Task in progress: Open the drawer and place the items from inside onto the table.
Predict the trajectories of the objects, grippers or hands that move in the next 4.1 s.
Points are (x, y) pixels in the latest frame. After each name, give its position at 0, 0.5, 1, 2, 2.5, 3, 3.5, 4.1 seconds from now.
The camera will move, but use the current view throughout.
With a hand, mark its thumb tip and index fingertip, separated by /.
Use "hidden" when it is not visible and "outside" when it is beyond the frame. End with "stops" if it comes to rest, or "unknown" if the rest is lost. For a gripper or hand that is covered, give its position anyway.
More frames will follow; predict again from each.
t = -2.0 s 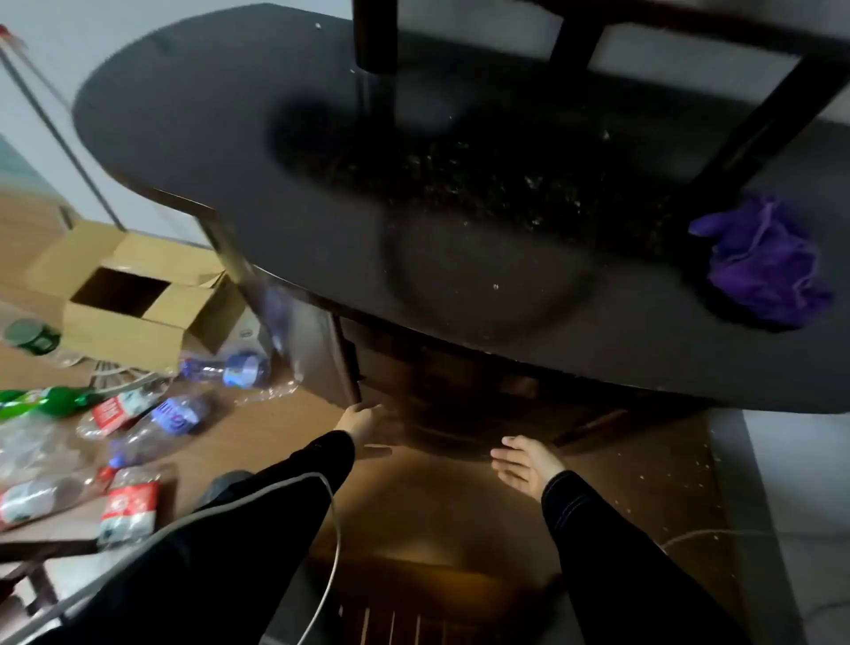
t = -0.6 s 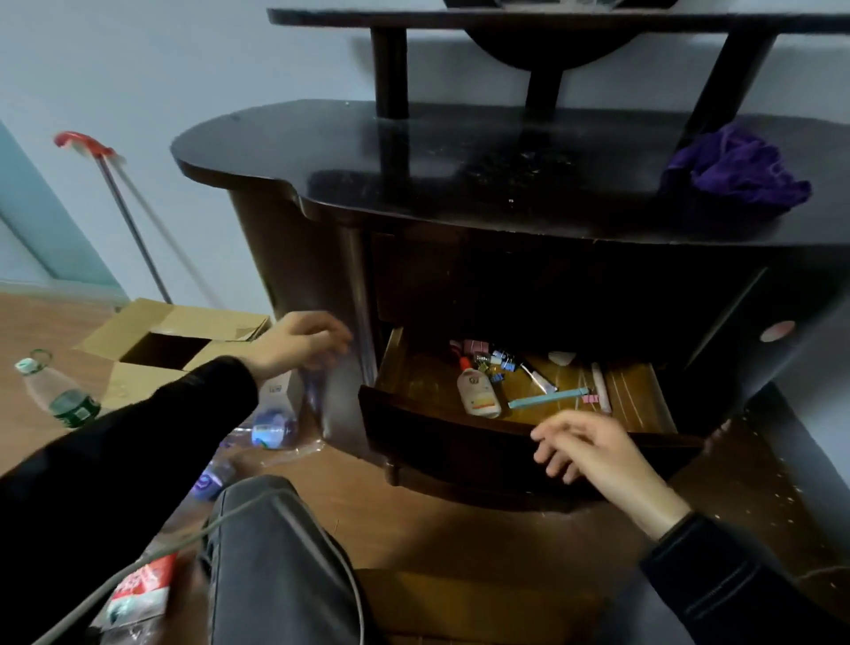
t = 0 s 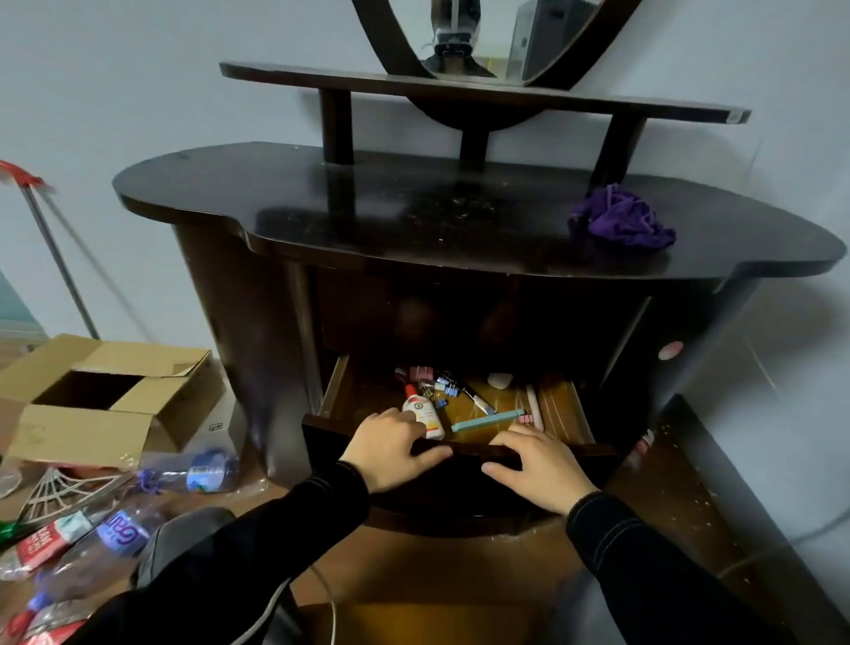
wooden drawer: (458, 415) (460, 472) (455, 486) (467, 495) (462, 487) stops
white bottle with red cap: (422, 414) (422, 414) (422, 414) (422, 414) (422, 414) (430, 520) (414, 461) (407, 440)
flat brush with white bristles: (477, 400) (477, 400) (477, 400) (477, 400) (477, 400) (477, 400) (477, 400) (472, 468)
left hand: (448, 451)/(421, 443) (443, 572)/(419, 535) (458, 614)/(427, 576) (446, 627)/(433, 591) (435, 499)/(420, 518) (450, 508)/(407, 469) (430, 453)/(420, 436) (423, 432)/(409, 421)
right hand: (480, 459)/(488, 450) (490, 576)/(497, 562) (496, 626)/(502, 607) (512, 628)/(515, 609) (498, 564)/(509, 576) (472, 470)/(476, 484) (492, 458)/(492, 470) (476, 479)/(485, 469)

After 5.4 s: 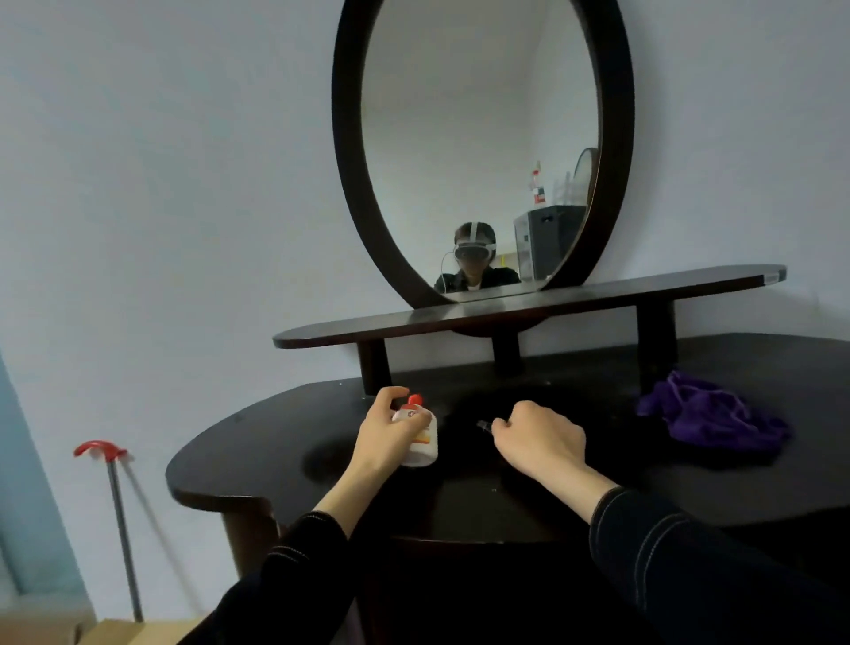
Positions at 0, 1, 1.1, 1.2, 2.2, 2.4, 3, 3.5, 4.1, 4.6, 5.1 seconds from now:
flat brush with white bristles: (486, 427) (444, 433) stops
dark red spray bottle: hidden hidden hidden hidden outside outside outside outside (418, 447) (358, 400) (369, 403)
light blue pen: outside outside outside outside outside outside outside outside (534, 457) (498, 436) (496, 439)
left hand: (423, 412)/(411, 393) (399, 403)/(395, 414) (399, 417)/(393, 420) (404, 431)/(396, 432) outside outside outside outside (458, 451)/(440, 447) (377, 405)/(362, 403) (389, 441)/(370, 414)
right hand: (500, 413)/(513, 439) (470, 439)/(460, 415) (477, 449)/(466, 429) (484, 464)/(468, 454) outside outside outside outside (545, 468)/(554, 469) (484, 452)/(489, 416) (493, 454)/(486, 429)

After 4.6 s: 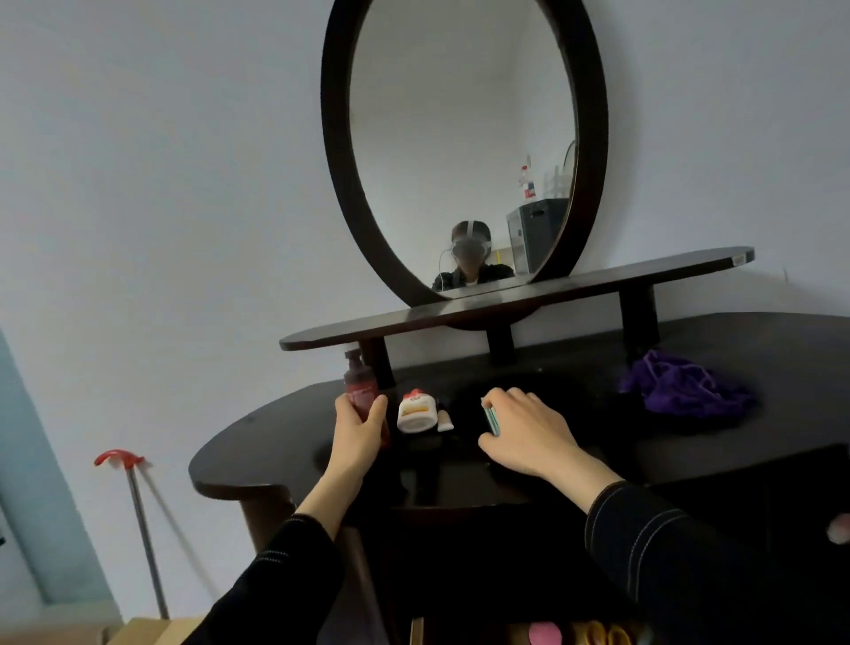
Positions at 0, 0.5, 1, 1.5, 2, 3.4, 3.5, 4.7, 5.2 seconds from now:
light blue pen: (491, 418) (490, 420) (460, 420) stops
left hand: (380, 396)/(366, 395) (393, 428)/(374, 405) (388, 426)/(373, 401) (416, 510)/(419, 482) outside outside outside outside outside
right hand: (479, 432)/(483, 400) (487, 433)/(480, 412) (466, 449)/(458, 413) (528, 472)/(521, 467) outside outside outside outside outside

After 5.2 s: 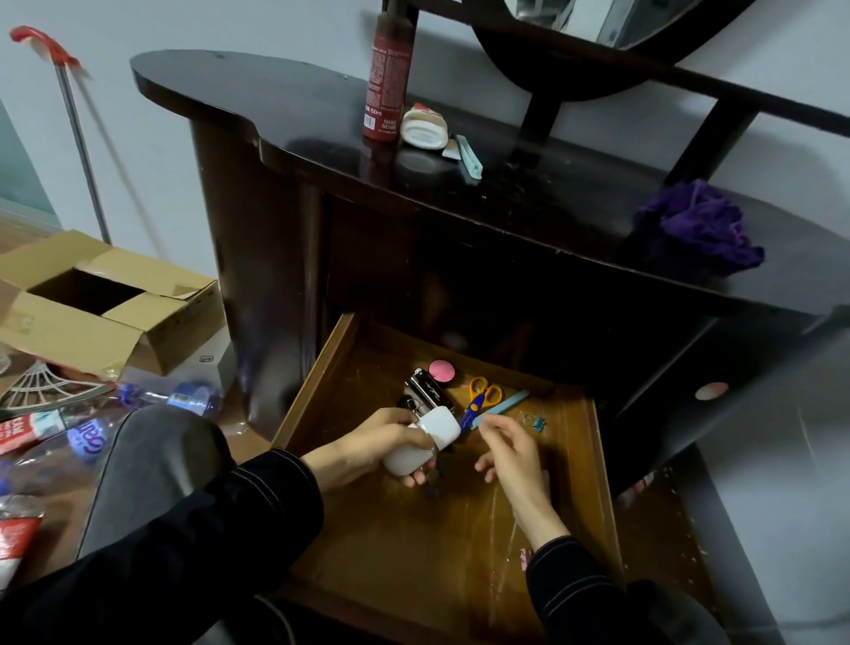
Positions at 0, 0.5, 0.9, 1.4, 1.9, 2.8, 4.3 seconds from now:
light blue pen: (502, 406) (500, 406) (478, 426) (495, 392) (576, 185) (503, 158) (519, 157)
white capsule-shaped bottle: (422, 440) (400, 416) (398, 414) (437, 421) (357, 187) (361, 116) (381, 114)
left hand: (435, 445)/(430, 435) (422, 416)/(413, 416) (421, 416)/(412, 415) (476, 446)/(462, 420) (395, 161)/(386, 169) (380, 117)/(358, 106) (384, 127)/(397, 104)
right hand: (480, 425)/(481, 417) (494, 431)/(486, 405) (481, 435)/(471, 423) (511, 381)/(509, 370) (574, 184)/(556, 209) (485, 174)/(495, 158) (518, 178)/(513, 161)

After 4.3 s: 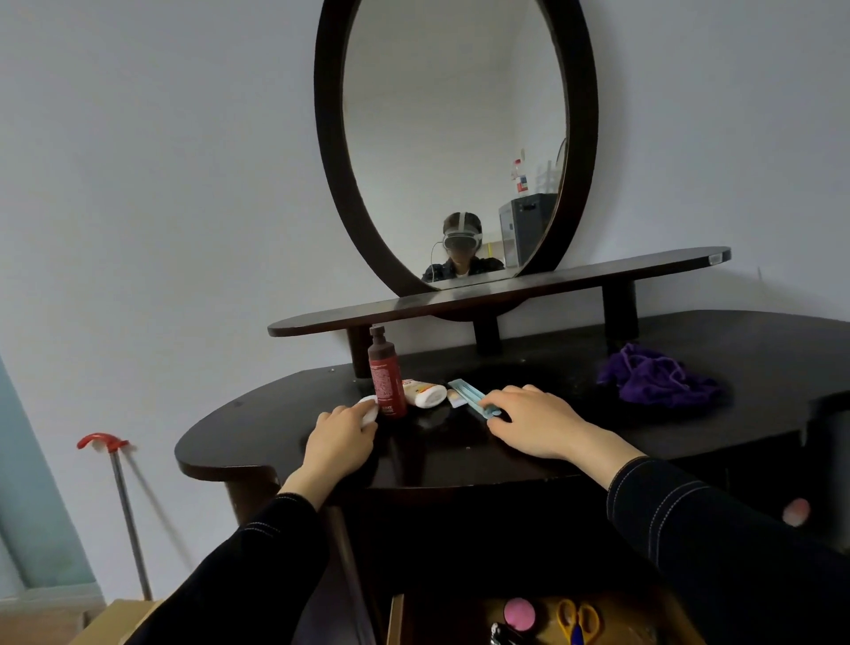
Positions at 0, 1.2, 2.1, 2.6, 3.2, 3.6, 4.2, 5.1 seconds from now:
light blue pen: (479, 396) (502, 392) stops
white capsule-shaped bottle: (365, 410) (399, 406) stops
left hand: (371, 419)/(375, 395) outside outside outside outside outside outside outside
right hand: (487, 413)/(477, 398) outside/(594, 642) outside outside outside outside outside outside

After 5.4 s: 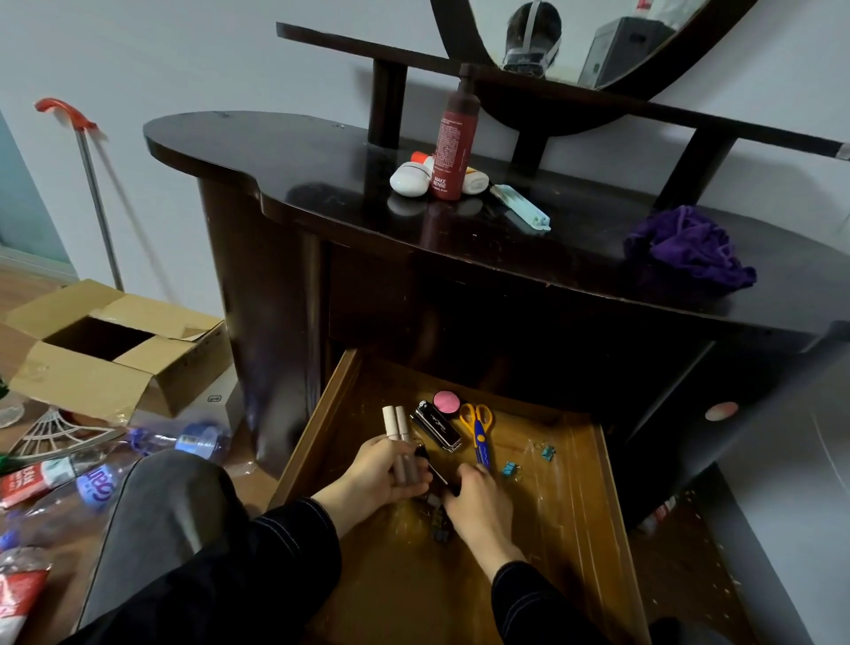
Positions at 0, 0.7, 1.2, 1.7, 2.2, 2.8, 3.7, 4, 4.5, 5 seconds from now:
slim beige cosmetic tube: (393, 432) (420, 370) (452, 173) (471, 184) (466, 202) stops
slim taupe cosmetic tube: (405, 432) (437, 368) (476, 169) (476, 196) (473, 210) stops
black makeup brush: (437, 473) (512, 402) (533, 214) (510, 207) (507, 214) stops
small pink binder clip: (530, 573) (530, 573) (530, 573) (530, 573) (530, 573) (530, 573) (483, 531) (479, 528) (471, 519) hidden
small pink binder clip: (545, 601) (545, 601) (545, 601) (545, 601) (545, 601) (545, 601) (545, 601) (545, 601) (514, 562) (482, 522)
left hand: (417, 449)/(410, 442) (437, 400)/(438, 397) (461, 194)/(445, 191) (488, 211)/(465, 188) (444, 296)/(445, 289) (437, 515)/(438, 516) (471, 540)/(461, 519) (476, 531)/(472, 535) (474, 519)/(467, 528) (466, 532)/(471, 533)
right hand: (444, 486)/(458, 466) (518, 419)/(524, 418) (551, 207)/(549, 223) (504, 215)/(518, 203) (533, 323)/(535, 285) (506, 505)/(502, 495) (484, 522)/(484, 506) (484, 507)/(483, 501) (539, 583)/(530, 570) (489, 527)/(479, 500)

